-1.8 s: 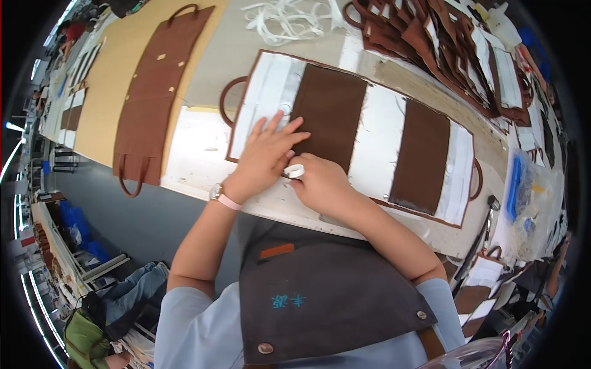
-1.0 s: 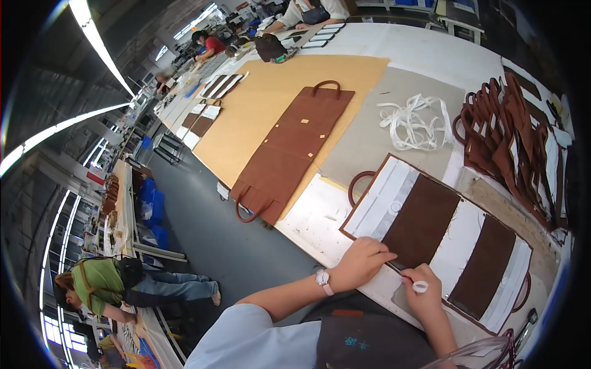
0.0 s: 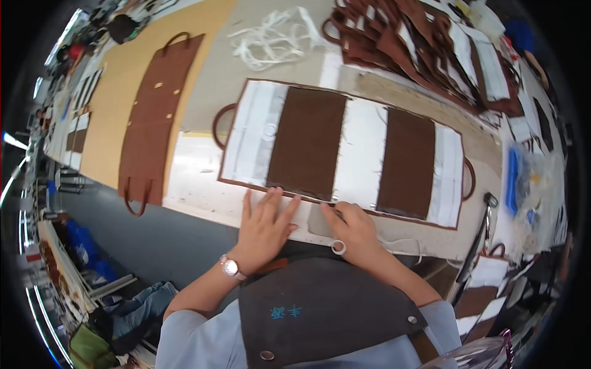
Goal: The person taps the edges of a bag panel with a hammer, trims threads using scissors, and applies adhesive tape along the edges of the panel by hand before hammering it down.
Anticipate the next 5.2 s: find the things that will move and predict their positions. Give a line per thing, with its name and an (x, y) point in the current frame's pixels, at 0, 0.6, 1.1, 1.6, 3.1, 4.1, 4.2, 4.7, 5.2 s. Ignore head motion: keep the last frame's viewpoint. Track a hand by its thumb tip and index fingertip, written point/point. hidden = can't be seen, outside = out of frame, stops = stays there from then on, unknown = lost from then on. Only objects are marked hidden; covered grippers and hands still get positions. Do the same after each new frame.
brown and white bag panel: (360, 152) (165, 110) stops
brown and white bag panel: hidden hidden hidden (520, 121) (520, 121) (513, 103) (513, 92) hidden (445, 4)
white adhesive tape roll with trailing strip: (339, 247) (337, 247) (320, 231) (440, 191) (518, 137) (470, 148) (474, 145) hidden hidden
left hand: (291, 228)/(297, 198) (296, 228)/(305, 202) (290, 219)/(295, 191) (258, 199)/(267, 181) (127, 165)/(103, 164) unknown
right hand: (338, 230)/(325, 206) (335, 227)/(323, 203) (328, 221)/(320, 195) (430, 196)/(428, 181) (528, 122)/(510, 112) (520, 132)/(515, 131) (530, 120)/(525, 116) unknown

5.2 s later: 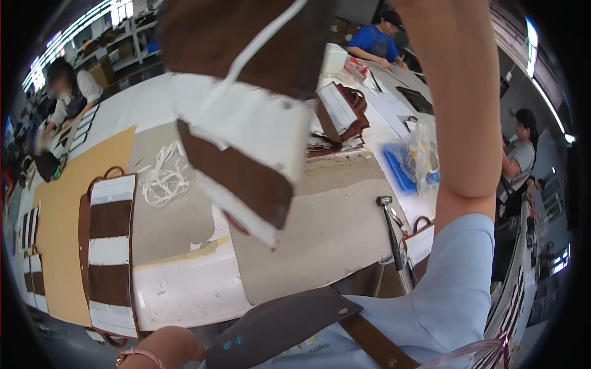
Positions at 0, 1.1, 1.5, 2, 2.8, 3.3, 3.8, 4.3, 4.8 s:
brown and white bag panel: (248, 125) (295, 225) (269, 243) (265, 241) (276, 255) (270, 245) stops
white adhesive tape roll with trailing strip: (254, 46) (389, 233) (381, 262) (370, 264) (403, 262) (309, 240) (250, 268) (241, 263) (244, 266)

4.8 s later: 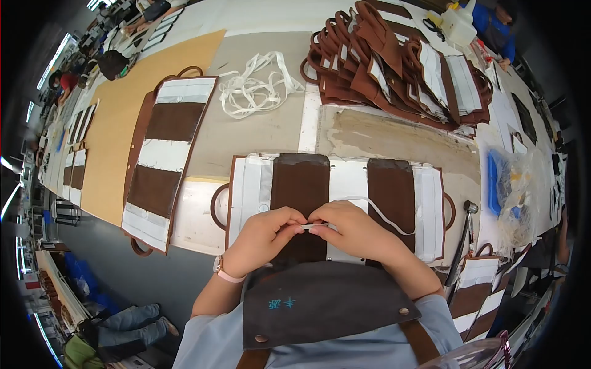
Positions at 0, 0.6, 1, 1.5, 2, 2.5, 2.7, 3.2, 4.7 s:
white adhesive tape roll with trailing strip: (319, 225) (326, 169) (323, 168) (322, 167) (322, 169) (323, 168) (323, 169) (278, 155) (271, 157)
left hand: (299, 229)/(301, 221) (240, 159)/(240, 150) (246, 157)/(245, 154) (241, 154)/(239, 149) (245, 159)/(244, 156) (246, 155)/(244, 152) (246, 157)/(246, 153) (262, 190)/(261, 163) (264, 185)/(256, 157)
right hand: (313, 232)/(313, 224) (274, 180)/(267, 174) (271, 178)/(267, 174) (270, 178)/(266, 173) (270, 179)/(266, 174) (269, 179)/(266, 173) (270, 179)/(266, 174) (280, 156)/(280, 157) (286, 163)/(275, 157)

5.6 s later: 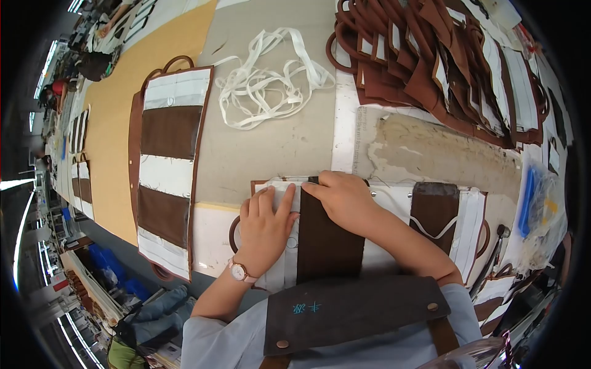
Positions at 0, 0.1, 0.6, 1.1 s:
white adhesive tape roll with trailing strip: (301, 184) (303, 184) (319, 184) (323, 184)
left hand: (293, 215)/(290, 186) (291, 213)/(289, 184) (294, 216)/(294, 187) (303, 214)/(309, 185)
right hand: (324, 196)/(307, 186) (328, 199)/(309, 188) (352, 195)/(337, 185) (350, 195)/(337, 185)

